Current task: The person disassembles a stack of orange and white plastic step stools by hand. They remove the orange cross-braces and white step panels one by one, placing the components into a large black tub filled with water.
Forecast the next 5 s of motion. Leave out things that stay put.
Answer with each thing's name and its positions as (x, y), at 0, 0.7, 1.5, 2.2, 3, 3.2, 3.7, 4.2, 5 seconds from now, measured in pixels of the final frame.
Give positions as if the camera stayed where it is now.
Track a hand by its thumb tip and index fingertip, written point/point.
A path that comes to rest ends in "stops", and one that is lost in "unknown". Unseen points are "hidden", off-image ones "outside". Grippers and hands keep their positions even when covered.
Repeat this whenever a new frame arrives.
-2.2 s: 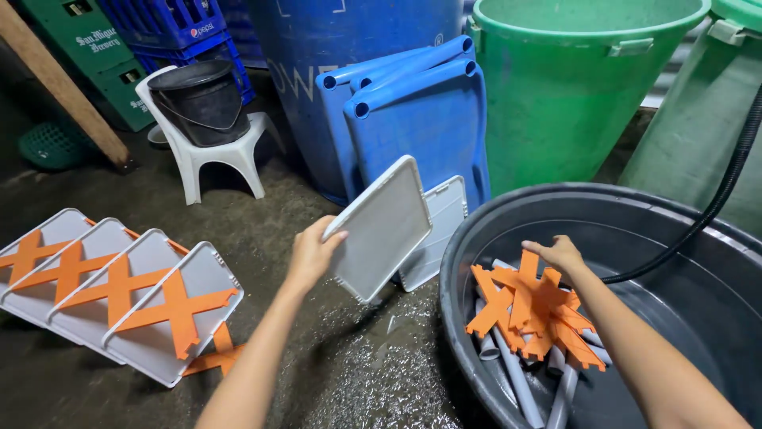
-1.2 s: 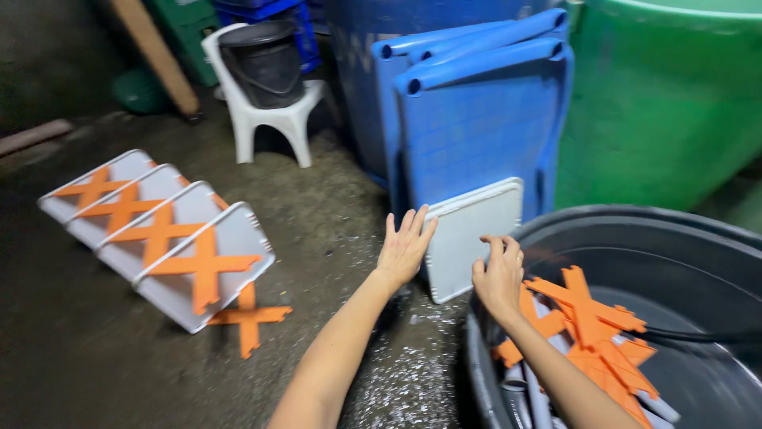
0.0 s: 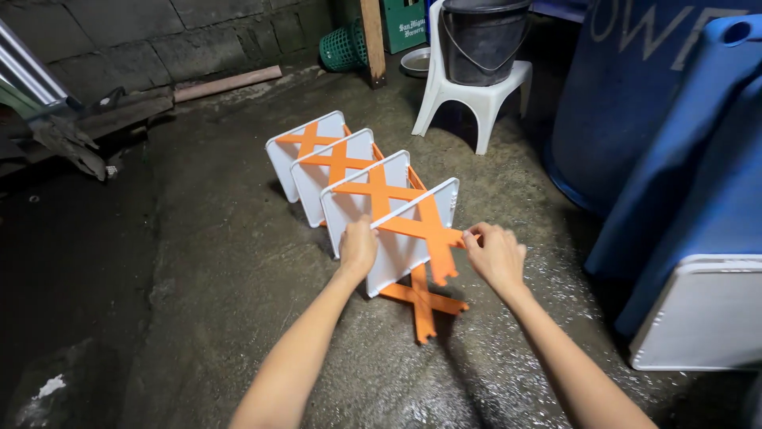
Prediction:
white and orange plastic rack: (363, 200) (409, 275) (403, 267) (420, 272) (407, 264) (398, 277) (449, 279) (447, 304) (449, 327)
white square plastic panel: (411, 238) (461, 324) (459, 308) (466, 321) (476, 320) (466, 327) (497, 298) (467, 355) (450, 395)
orange cross-brace: (433, 234) (503, 351) (522, 357) outside outside stops
orange cross-brace: (421, 299) (421, 299) (421, 299) (421, 299) (421, 299) (421, 299) (571, 382) (574, 382) (551, 409)
orange cross-brace: (416, 181) (467, 249) (464, 238) (475, 247) (468, 239) (457, 249) (447, 246) (435, 242) (419, 278)
orange cross-brace: (379, 191) (423, 270) (423, 266) (438, 281) (425, 269) (414, 277) (400, 270) hidden hidden
left hand: (374, 231)/(371, 228) (463, 306)/(454, 259) (423, 351)/(417, 282) (528, 324)/(531, 291) (459, 282)/(462, 257) (457, 309)/(457, 270) (447, 273)/(435, 240) (410, 371)/(380, 350) (536, 366)/(565, 322)
right hand: (467, 238)/(472, 236) (462, 350)/(464, 313) (504, 361)/(486, 325) outside (615, 354)/(610, 340) (541, 393)/(539, 377) (609, 351)/(567, 331) (565, 367)/(545, 351) (520, 382)/(520, 388)

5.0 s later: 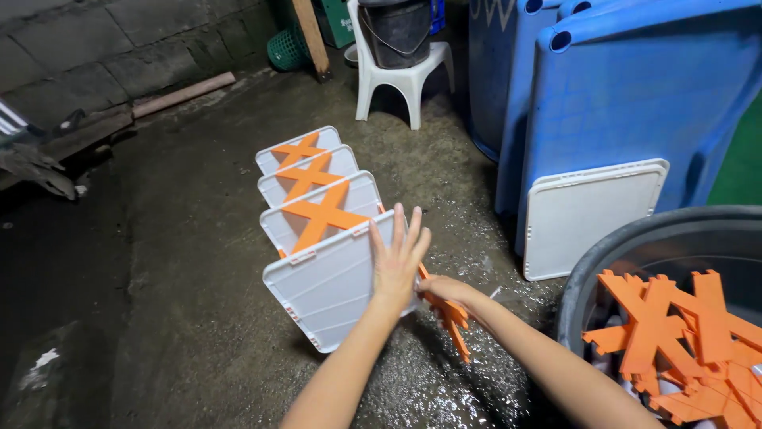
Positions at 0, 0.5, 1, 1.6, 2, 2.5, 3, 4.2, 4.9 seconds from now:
white and orange plastic rack: (327, 232) (301, 213) (329, 211) (329, 211) (294, 211) (293, 208) (303, 202) (304, 205) (313, 211)
white square plastic panel: (339, 284) (304, 273) (325, 274) (325, 274) (323, 275) (356, 266) (358, 257) (346, 274) (355, 273)
orange cross-brace: (446, 307) (496, 308) (661, 320) (659, 331) hidden hidden hidden hidden hidden
orange cross-brace: (324, 213) (296, 215) (318, 220) (318, 220) (316, 222) hidden hidden hidden hidden
left hand: (412, 264)/(427, 228) (372, 264)/(386, 245) (534, 279)/(543, 254) (462, 223)/(463, 206) (302, 215)/(292, 207) (359, 218)/(369, 218) (356, 203)/(367, 209) (378, 240)/(384, 217) (359, 227)/(363, 212)
right hand: (418, 288)/(422, 295) (472, 287)/(471, 284) (647, 270)/(649, 269) (670, 313)/(695, 294) (373, 268)/(375, 268) (319, 266)/(325, 249) (329, 265)/(354, 250) (384, 260)/(373, 240) (421, 249)/(425, 221)

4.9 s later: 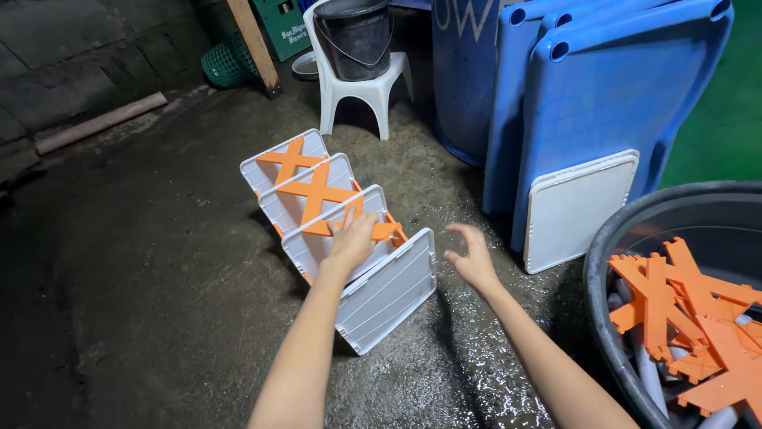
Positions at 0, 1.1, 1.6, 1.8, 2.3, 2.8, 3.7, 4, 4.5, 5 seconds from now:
white and orange plastic rack: (336, 232) (398, 208) (430, 255) (431, 250) (439, 252) (442, 249) (419, 219) (431, 217) stops
white square plastic panel: (387, 292) (460, 244) (481, 323) (481, 327) (488, 333) (475, 330) (490, 345) (528, 316) (699, 221) (519, 228)
orange cross-brace: hidden hidden (442, 301) (441, 302) (440, 306) (431, 309) (463, 316) (672, 307) (731, 348) (587, 254)
orange cross-brace: hidden (442, 160) (472, 249) (474, 251) (475, 257) (466, 256) (455, 249) (469, 252) stops
orange cross-brace: (352, 229) (374, 250) (408, 332) hidden hidden hidden (385, 299) (404, 335) stops
left hand: (374, 242)/(375, 226) (366, 217)/(358, 216) (413, 249)/(423, 217) (468, 271)/(494, 252) (450, 255)/(471, 246) (460, 274)/(488, 252) (467, 264)/(470, 230) (484, 231)/(484, 228) (509, 195)/(494, 189) (468, 197)/(469, 171)
right hand: (445, 255)/(446, 228) (466, 204)/(434, 192) (493, 294)/(454, 293) (495, 307)/(457, 302) (488, 305)/(449, 307) (533, 288)/(496, 272) (512, 336)/(478, 326) (584, 281)/(570, 275) outside/(743, 195) (496, 279)/(495, 240)

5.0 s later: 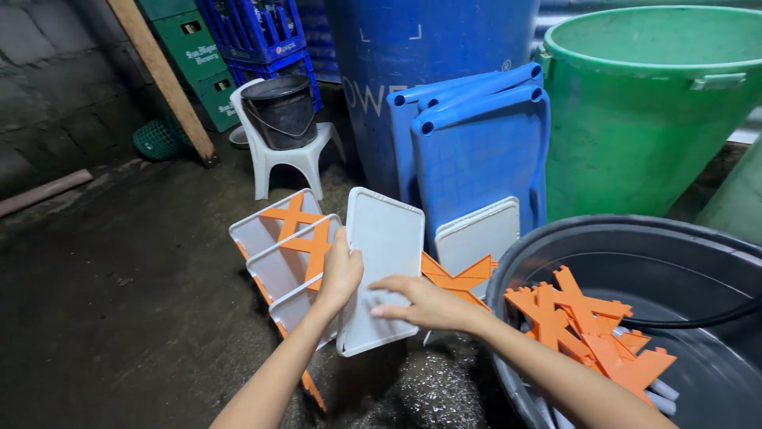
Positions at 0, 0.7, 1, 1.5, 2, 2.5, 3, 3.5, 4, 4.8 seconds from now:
white square plastic panel: (381, 269) (384, 225) (376, 168) (399, 211) (440, 228) (462, 260) (441, 306) (440, 308) (436, 307) (444, 270)
orange cross-brace: (455, 282) (449, 292) (417, 273) (401, 267) (427, 272) (454, 314) (443, 346) (462, 327) (445, 339) (587, 330)
left hand: (356, 247)/(357, 225) (320, 251)/(340, 244) (350, 266)/(349, 237) (374, 237)/(375, 220) (405, 248)/(411, 233) (455, 238)/(428, 252) (430, 250)/(424, 268) (409, 332)/(415, 303) (399, 321)/(408, 310) (422, 275)/(417, 267)
right hand: (378, 315)/(380, 282) (422, 309)/(429, 289) (391, 273)/(391, 271) (397, 225)/(378, 255) (419, 254)/(409, 254) (426, 277)/(430, 300) (414, 315)/(420, 338) (433, 292)/(444, 312) (420, 304)/(431, 322) (577, 295)/(582, 308)

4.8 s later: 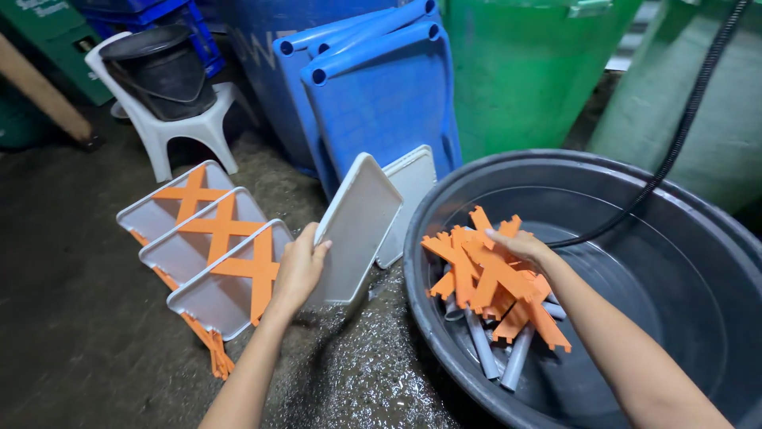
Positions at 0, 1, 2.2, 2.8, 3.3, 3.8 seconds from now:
white and orange plastic rack: (205, 250) (205, 250) (191, 243) (190, 249) (184, 255) (184, 255)
white square plastic panel: (355, 232) (377, 219) (389, 220) stops
orange cross-brace: (497, 265) (468, 272) hidden hidden hidden hidden
orange cross-brace: (262, 269) (262, 269) (250, 274) (298, 294) (384, 256) (455, 259)
orange cross-brace: (212, 343) (212, 343) (174, 326) (207, 364) (187, 342) (187, 342)
left hand: (328, 242)/(324, 234) (385, 192)/(393, 176) (246, 250)/(244, 227) (248, 240)/(238, 229) (348, 212)/(348, 198) (313, 226)/(310, 216)
right hand: (487, 234)/(494, 245) (427, 226)/(429, 209) (244, 285)/(243, 251) (293, 304)/(288, 276) (376, 249)/(396, 230) (453, 253)/(470, 231)

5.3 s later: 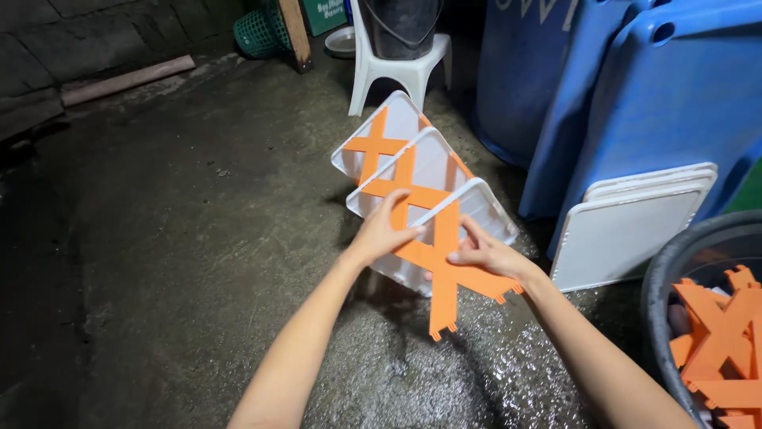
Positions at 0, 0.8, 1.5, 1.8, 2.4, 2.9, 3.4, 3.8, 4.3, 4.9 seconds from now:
white and orange plastic rack: (411, 191) (436, 218) (432, 221) (432, 217) (435, 224) (428, 215) (431, 215) (438, 234) (424, 250) (424, 250)
orange cross-brace: (444, 262) (512, 288) (511, 296) (522, 311) (633, 288) (759, 393) hidden hidden hidden hidden
left hand: (421, 235)/(407, 192) (482, 252)/(494, 216) (485, 252)/(493, 217) (485, 250)/(496, 215) (509, 250)/(515, 205) (525, 245)/(526, 215) (496, 219)/(511, 206) (469, 246)/(464, 227) (457, 249)/(464, 221) (471, 225)/(488, 201)
right hand: (454, 259)/(443, 227) (484, 291)/(475, 258) (476, 296)/(485, 264) (492, 318)/(483, 304) (589, 297)/(578, 252) (735, 357)/(719, 337) (573, 258)/(569, 249) (528, 204)/(519, 215) (506, 232)/(515, 207) (495, 273)/(482, 264)

